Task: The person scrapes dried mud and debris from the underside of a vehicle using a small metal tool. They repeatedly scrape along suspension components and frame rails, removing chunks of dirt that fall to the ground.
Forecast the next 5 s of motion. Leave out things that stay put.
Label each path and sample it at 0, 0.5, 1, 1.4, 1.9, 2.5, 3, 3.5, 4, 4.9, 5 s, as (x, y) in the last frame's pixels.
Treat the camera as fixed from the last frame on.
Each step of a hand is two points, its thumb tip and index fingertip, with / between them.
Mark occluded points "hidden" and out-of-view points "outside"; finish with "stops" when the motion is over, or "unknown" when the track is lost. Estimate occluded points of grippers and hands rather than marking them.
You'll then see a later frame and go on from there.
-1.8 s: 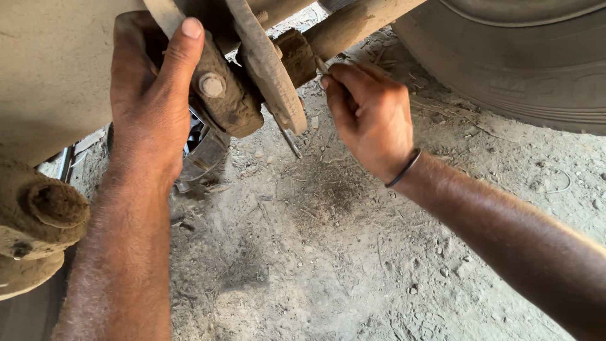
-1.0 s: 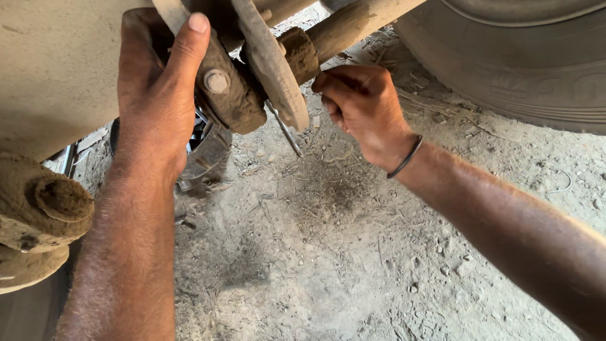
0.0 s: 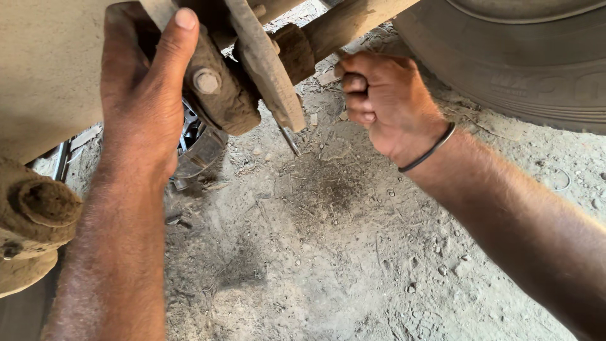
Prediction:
small metal scraper blade: (341, 54) (341, 55) (342, 55) (337, 57) (325, 72) (319, 31) (323, 54) (306, 28) (289, 48) (295, 65) (296, 67)
right hand: (366, 55)/(354, 60) (382, 36)/(384, 39) (353, 57)/(350, 57) (348, 61)/(340, 61) (341, 68)/(338, 69) (363, 19)/(339, 27) (341, 58)/(327, 52) (323, 28)/(311, 23) (303, 46)/(295, 51) (317, 49)/(310, 48) (314, 56)/(310, 56)

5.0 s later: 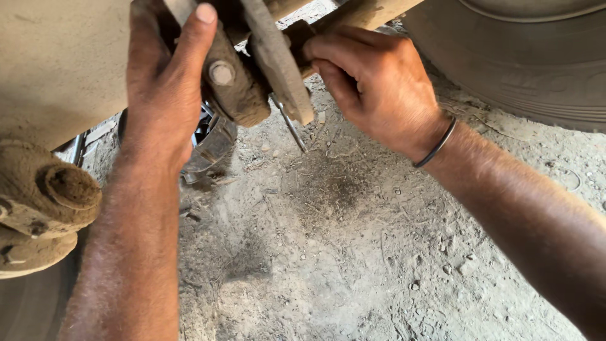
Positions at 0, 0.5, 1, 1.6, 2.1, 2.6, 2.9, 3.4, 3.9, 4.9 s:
small metal scraper blade: (309, 63) (331, 64) (323, 70) (311, 35) (323, 67) (313, 43) (306, 24) (335, 45) (328, 54) (317, 68)
left hand: (208, 16)/outside (206, 20)/outside (202, 16)/outside (200, 20)/(169, 1) (198, 20)/outside (200, 20)/outside (200, 17)/outside (202, 15)/(173, 0) stops
right hand: (326, 52)/(323, 52) (344, 65)/(343, 58) (340, 74)/(335, 75) (331, 45)/(326, 39) (335, 74)/(324, 68) (352, 55)/(339, 56) (333, 20)/(323, 22) (351, 53)/(341, 48) (338, 25)/(324, 31) (329, 68)/(323, 72)

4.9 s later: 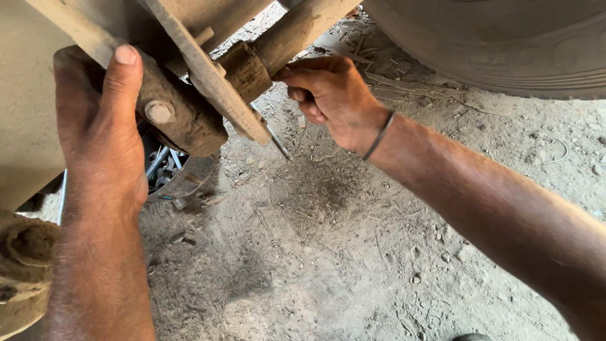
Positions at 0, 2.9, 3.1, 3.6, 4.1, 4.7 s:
small metal scraper blade: (276, 79) hidden hidden hidden outside outside
left hand: (130, 56)/(105, 39) (154, 83)/(68, 63) (156, 78)/(77, 58) (146, 60)/(86, 38) (148, 64)/(78, 46) (146, 68)/(68, 60)
right hand: (288, 77)/(283, 82) outside outside outside (378, 3)/outside outside

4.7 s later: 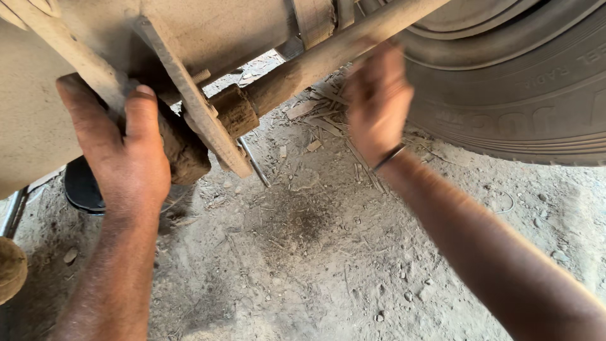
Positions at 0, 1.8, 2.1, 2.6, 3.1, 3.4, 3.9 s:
small metal scraper blade: (360, 59) hidden (363, 50) (288, 102) (322, 80) hidden hidden
left hand: (142, 95)/(62, 78) (137, 104)/(70, 78) (136, 108)/(59, 83) (141, 99)/(77, 69) (137, 101)/(66, 67) (136, 103)/(66, 75) (139, 102)/(76, 67)
right hand: (365, 63)/(366, 40) outside (380, 58)/(369, 37) (306, 106)/(298, 97) (338, 75)/(340, 58) (358, 69)/(354, 51) (408, 39)/(409, 22)

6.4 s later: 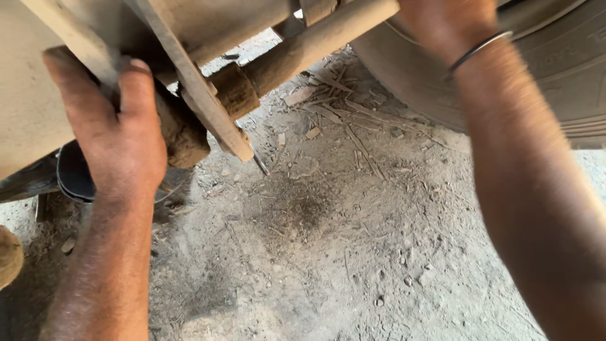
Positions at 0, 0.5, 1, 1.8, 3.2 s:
left hand: (134, 88)/(59, 53) (138, 74)/(69, 46) (143, 75)/(58, 43) (146, 54)/(106, 36) (154, 52)/(135, 60)

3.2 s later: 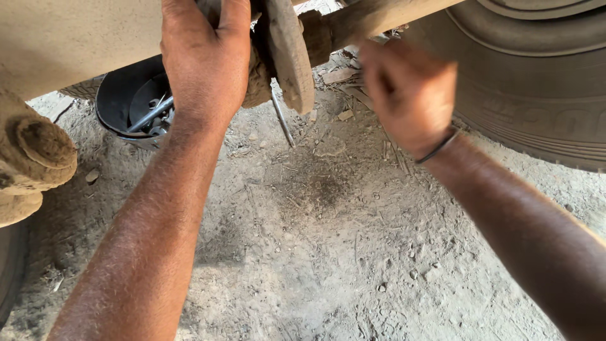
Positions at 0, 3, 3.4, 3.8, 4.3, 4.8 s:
small metal scraper blade: hidden hidden hidden hidden (485, 14) outside
left hand: outside (199, 16)/outside (193, 20)/(179, 3) (200, 14)/outside (192, 34)/outside (210, 19)/outside
right hand: (375, 45)/(362, 41) (514, 8)/(515, 11) outside/(538, 14) outside/(504, 6) (495, 19)/(503, 1) (437, 8)/outside

